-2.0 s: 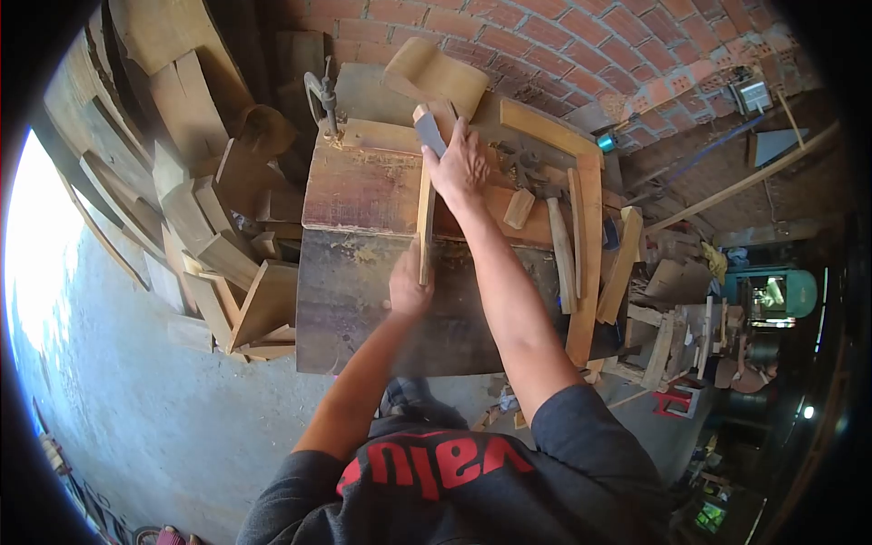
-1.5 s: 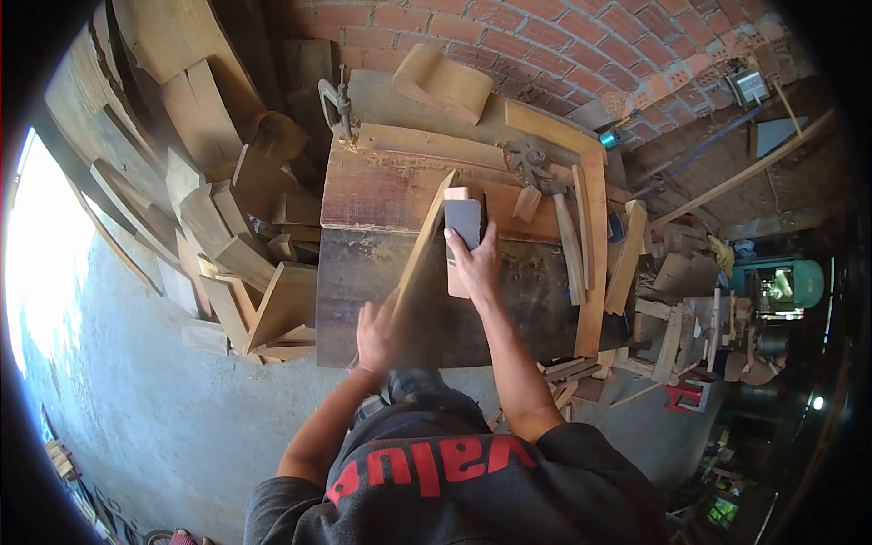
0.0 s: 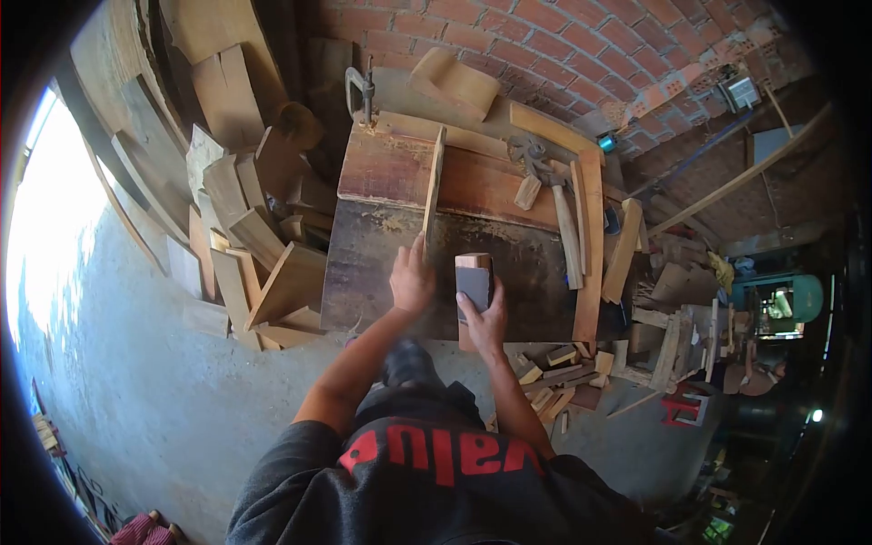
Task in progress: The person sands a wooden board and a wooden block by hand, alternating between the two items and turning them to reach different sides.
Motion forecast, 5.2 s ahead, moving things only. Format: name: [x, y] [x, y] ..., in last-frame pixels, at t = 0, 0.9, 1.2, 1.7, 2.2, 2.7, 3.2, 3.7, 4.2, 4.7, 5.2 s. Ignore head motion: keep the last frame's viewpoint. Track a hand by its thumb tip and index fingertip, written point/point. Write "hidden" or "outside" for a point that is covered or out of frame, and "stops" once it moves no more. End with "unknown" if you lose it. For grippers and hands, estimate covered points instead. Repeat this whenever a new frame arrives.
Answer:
wooden sanding block with gray sandpaper: [473, 293] [449, 176] [440, 176] [444, 194] [440, 198] [440, 203] [438, 212] [440, 204] [438, 202] [434, 206] [427, 209]
light wooden board: [432, 198] [434, 203] [434, 202] [438, 175] [438, 172] [438, 170] [438, 173] stops
left hand: [426, 267]/[420, 233] [432, 262]/[427, 229] [434, 261]/[429, 230] [437, 263]/[430, 233] [444, 259]/[435, 226] [443, 251]/[441, 235] [445, 245]/[443, 238] [442, 264]/[437, 229] [450, 264]/[428, 233] [443, 263]/[436, 230] [447, 267]/[436, 238]
right hand: [461, 294]/[491, 273] [437, 187]/[474, 162] [435, 190]/[465, 157] [435, 212]/[469, 180] [429, 216]/[465, 184] [429, 223]/[464, 190] [431, 232]/[464, 199] [431, 224]/[465, 190] [432, 222]/[464, 187] [429, 225]/[459, 191] [421, 229]/[452, 188]

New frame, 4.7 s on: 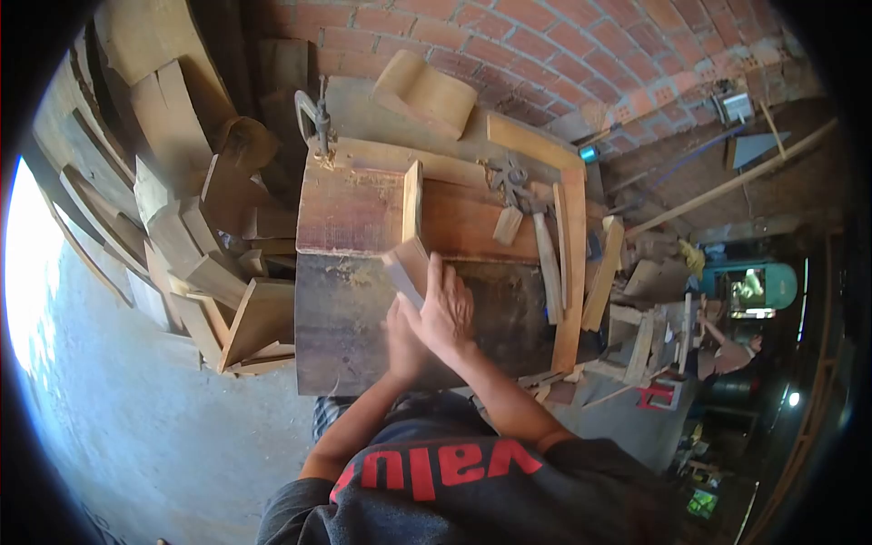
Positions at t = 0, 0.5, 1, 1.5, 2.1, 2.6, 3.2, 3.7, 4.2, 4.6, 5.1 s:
wooden sanding block with gray sandpaper: [409, 272] [401, 274] [403, 275] [411, 271] [419, 274] [404, 285] [405, 224] [406, 233] [410, 241] [405, 277] [418, 272]
light wooden board: [411, 225] [411, 224] [411, 229] [410, 224] [413, 229] [414, 232] [411, 268] [409, 264] [414, 202] [414, 226] [416, 221]
right hand: [405, 294]/[436, 252] [396, 298]/[429, 249] [396, 291]/[431, 243] [400, 292]/[435, 245] [406, 292]/[442, 247] [401, 301]/[429, 249] [402, 238]/[433, 193] [399, 244]/[433, 198] [405, 255]/[439, 207] [405, 304]/[432, 250] [419, 294]/[449, 249]

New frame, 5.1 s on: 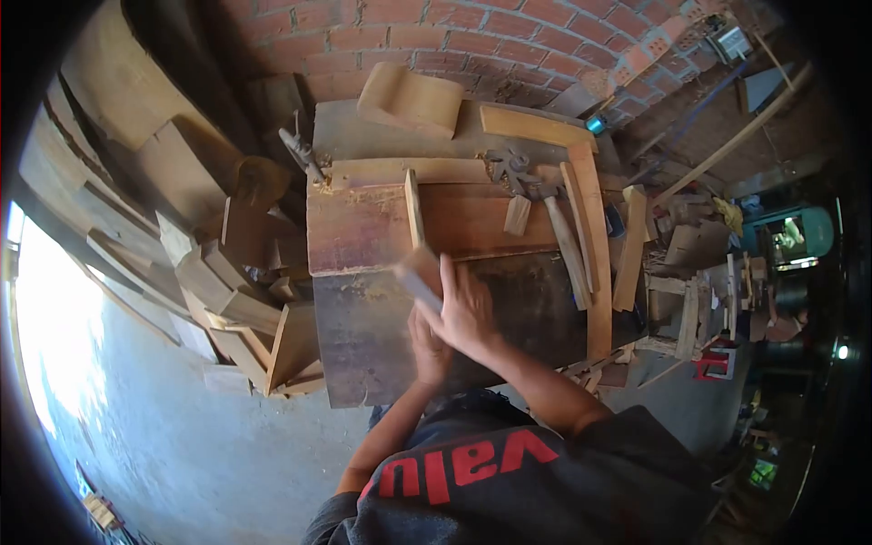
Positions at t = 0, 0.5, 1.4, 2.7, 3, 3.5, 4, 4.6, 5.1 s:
wooden sanding block with gray sandpaper: [421, 279] [419, 266] [513, 297] [517, 310] stops
light wooden board: [416, 229] [410, 219] [373, 277] [442, 304] [509, 283] [536, 286] [535, 279] [550, 280] [550, 280]
light wooden board: [629, 249] [629, 249] [629, 249] [629, 249] [630, 250] [624, 249] [564, 268] [444, 285] [420, 250]
left hand: [441, 330]/[422, 301] [444, 327]/[424, 300] [352, 356]/[343, 326] [452, 339]/[454, 323] [540, 315]/[529, 300] [563, 317]/[550, 313] [570, 332]/[560, 322] [438, 335]/[457, 335] [444, 352]/[426, 316]
right hand: [424, 301]/[446, 253] [422, 285]/[446, 238] [497, 315]/[534, 285] [508, 368]/[500, 358] [630, 297]/[641, 292] [630, 287]/[636, 283] [574, 348]/[608, 324] [453, 376]/[467, 347] [427, 335]/[435, 310]

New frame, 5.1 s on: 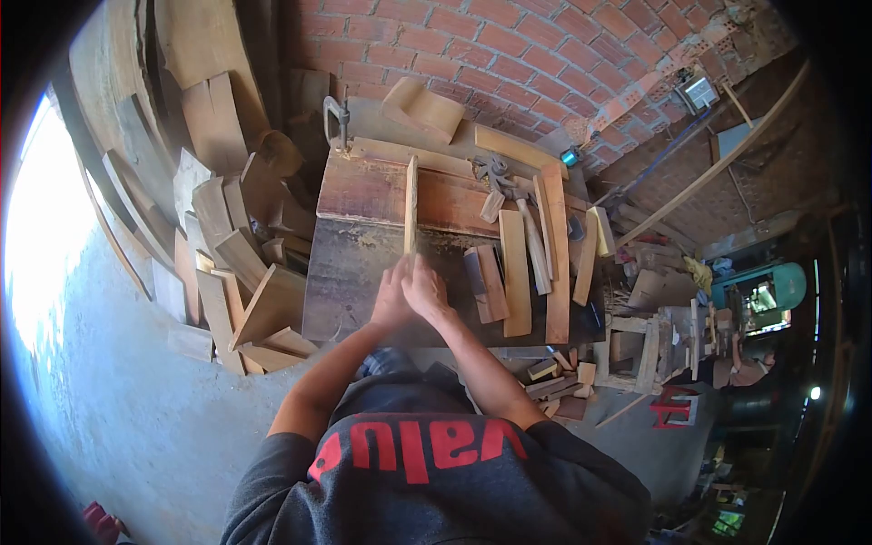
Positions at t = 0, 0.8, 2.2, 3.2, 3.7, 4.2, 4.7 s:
wooden sanding block with gray sandpaper: [485, 283] [479, 271] [405, 169] [406, 208] [404, 237] [407, 241] [412, 207]
light wooden board: [410, 218] [408, 223] [412, 236] [412, 232] [414, 208] [413, 209] [413, 237]
left hand: [418, 294]/[409, 258] [417, 272]/[401, 242] [413, 282]/[399, 248] stops
right hand: [407, 275]/[416, 258] [465, 281]/[500, 264] [396, 175]/[423, 153] [396, 219]/[421, 189] [394, 241]/[419, 204] [392, 254]/[420, 217] [396, 217]/[427, 187]

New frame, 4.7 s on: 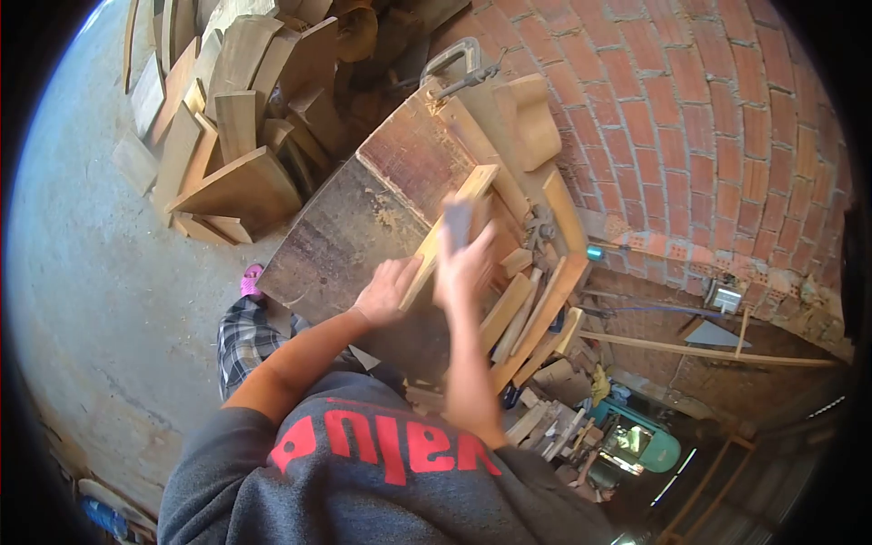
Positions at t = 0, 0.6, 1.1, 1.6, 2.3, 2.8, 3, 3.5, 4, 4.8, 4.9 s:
wooden sanding block with gray sandpaper: [462, 229] [455, 238] [484, 197] [503, 164] [474, 221] [497, 170] [434, 265] [468, 227] [501, 164] [464, 228] [445, 258]
light wooden board: [433, 245] [433, 245] [439, 237] [443, 235] [441, 236] [443, 235] [453, 215] [438, 238] [442, 234] [435, 244] [452, 214]
right hand: [442, 230]/[492, 222] [435, 240]/[485, 228] [470, 189]/[509, 193] [482, 162]/[517, 168] [454, 217]/[504, 210] [477, 167]/[514, 174] [416, 269]/[466, 254] [451, 223]/[496, 221] [487, 159]/[518, 171] [448, 239]/[491, 232] [426, 275]/[470, 262]

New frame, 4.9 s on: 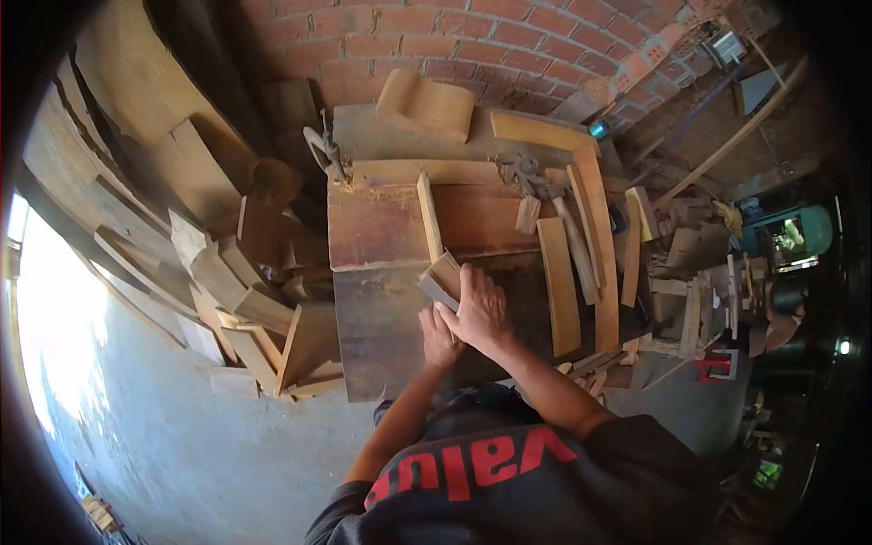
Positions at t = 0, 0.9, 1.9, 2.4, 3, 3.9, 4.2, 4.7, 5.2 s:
wooden sanding block with gray sandpaper: [443, 282] [420, 165] [436, 274] [430, 266] [430, 246] [424, 209] [430, 229] [394, 174] [498, 290]
light wooden board: [433, 238] [435, 252] [433, 233] [432, 237] [439, 267] [439, 267] [441, 276] [422, 265] [426, 262]
right hand: [442, 305]/[465, 266] [413, 175]/[436, 150] [434, 293]/[457, 253] [431, 287]/[448, 245] [429, 261]/[447, 220] [420, 224]/[442, 186] [425, 245]/[449, 211] [383, 181]/[405, 153] [481, 301]/[514, 267]

